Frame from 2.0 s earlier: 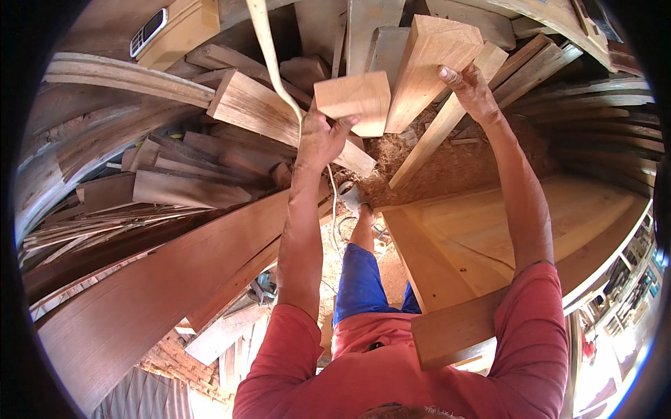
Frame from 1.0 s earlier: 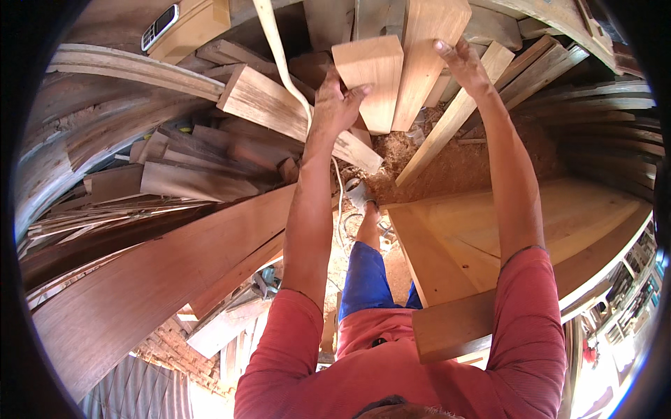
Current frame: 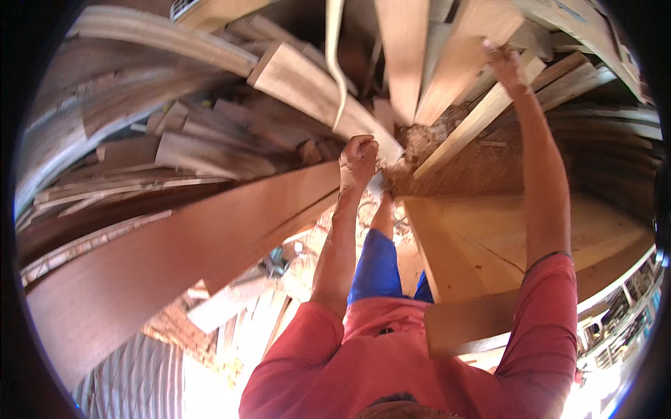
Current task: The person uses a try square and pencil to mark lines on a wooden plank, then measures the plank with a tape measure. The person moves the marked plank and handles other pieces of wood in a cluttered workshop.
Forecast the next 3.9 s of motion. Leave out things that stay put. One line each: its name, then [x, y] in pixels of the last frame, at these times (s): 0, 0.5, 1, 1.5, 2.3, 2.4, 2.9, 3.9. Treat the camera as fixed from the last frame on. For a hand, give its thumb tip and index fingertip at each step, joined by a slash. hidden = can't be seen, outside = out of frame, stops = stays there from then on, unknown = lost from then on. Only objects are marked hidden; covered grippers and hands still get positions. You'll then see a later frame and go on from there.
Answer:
pale wooden plank: hidden hidden [236, 256] [236, 256] [236, 256] [236, 256] [235, 254] [205, 409]
left hand: [377, 142]/[374, 136] [357, 223]/[343, 216] [303, 243]/[290, 248] [238, 246]/[212, 255] [236, 247]/[217, 256] [235, 248]/[215, 257] [257, 226]/[218, 226] [242, 358]/[169, 354]
right hand: [487, 45]/[487, 41] [481, 74]/[485, 61] [449, 120]/[450, 108] [449, 158]/[449, 141] [431, 157]/[434, 142] [430, 157]/[432, 141] [378, 181]/[376, 164] [316, 323]/[269, 276]

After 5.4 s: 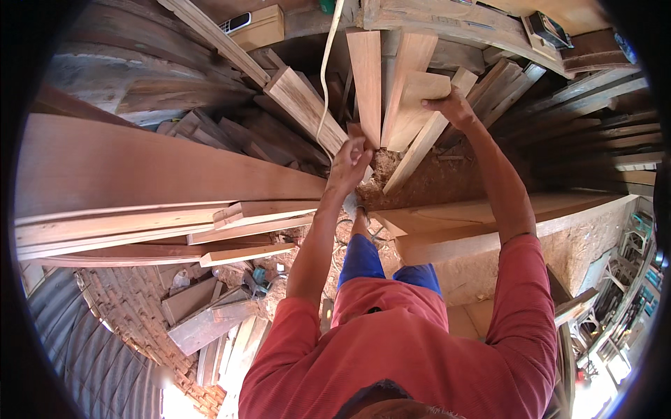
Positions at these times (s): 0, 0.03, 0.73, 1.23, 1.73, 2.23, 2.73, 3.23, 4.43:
reddish wooden plank with angled end: [409, 63] [409, 63] [409, 63] [404, 81] [343, 154] [357, 173] [352, 170] [348, 171] [362, 108]
pale wooden plank: [415, 108] [414, 106] [414, 105] [432, 115] [428, 116] [416, 99] [398, 74] stops
left hand: [369, 152]/[359, 138] [367, 159]/[357, 145] [378, 104]/[362, 84] [417, 60]/[398, 43] [351, 155]/[335, 135] [358, 176]/[352, 155] [349, 165]/[343, 146] [348, 161]/[341, 143] [364, 100]/[345, 75]
right hand: [419, 102]/[419, 84] [419, 101]/[419, 84] [426, 109]/[425, 87] [442, 124]/[441, 106] [443, 122]/[439, 103] [430, 101]/[429, 86] [403, 58]/[410, 52] [405, 64]/[410, 63] [402, 63]/[411, 60]

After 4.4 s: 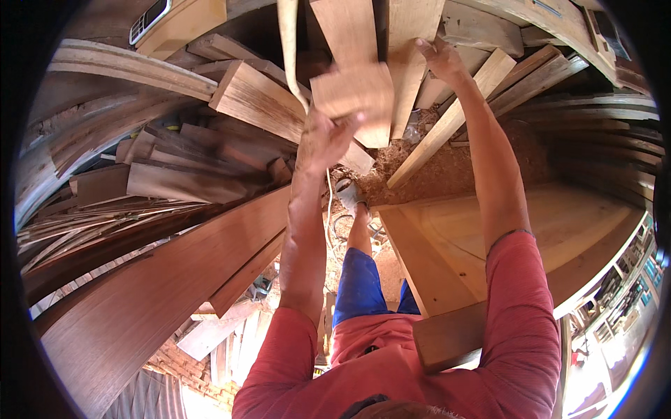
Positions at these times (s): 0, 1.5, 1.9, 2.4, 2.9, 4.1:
reddish wooden plank with angled end: [359, 103] [398, 84] [363, 88] [376, 58] [368, 53] [366, 78]
pale wooden plank: [411, 61] [411, 35] stops
left hand: [367, 113]/[333, 71] [323, 32]/[308, 31] [358, 82]/[344, 62] [364, 64]/[307, 36] [349, 45]/[330, 49] [333, 253]/[327, 247]
right hand: [414, 41]/[425, 36] [398, 87]/[391, 56] [355, 88]/[352, 57] [388, 75]/[401, 41] [372, 48]/[379, 44] [486, 72]/[501, 46]

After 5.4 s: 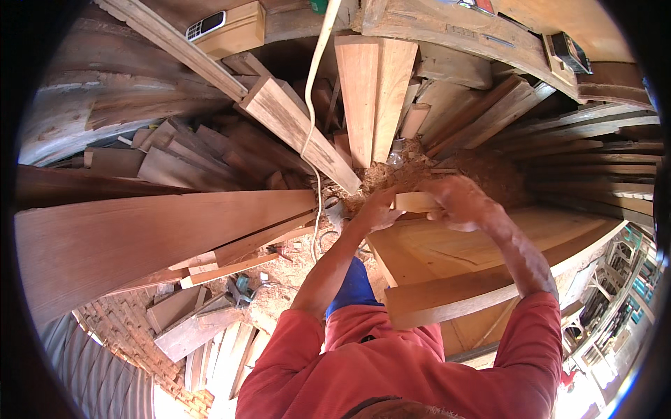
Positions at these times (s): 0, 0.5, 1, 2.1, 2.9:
narrow pale wooden batten: [417, 200] [404, 152] [376, 105] [395, 122] [396, 100]
left hand: [406, 211]/[406, 192] [356, 214]/[346, 204] [339, 231]/[330, 218] [412, 117]/[405, 93] [358, 75]/[327, 63]
right hand: [431, 218]/[422, 191] [435, 155]/[429, 127] [414, 78]/[419, 50] [424, 114]/[427, 89] [405, 78]/[423, 66]

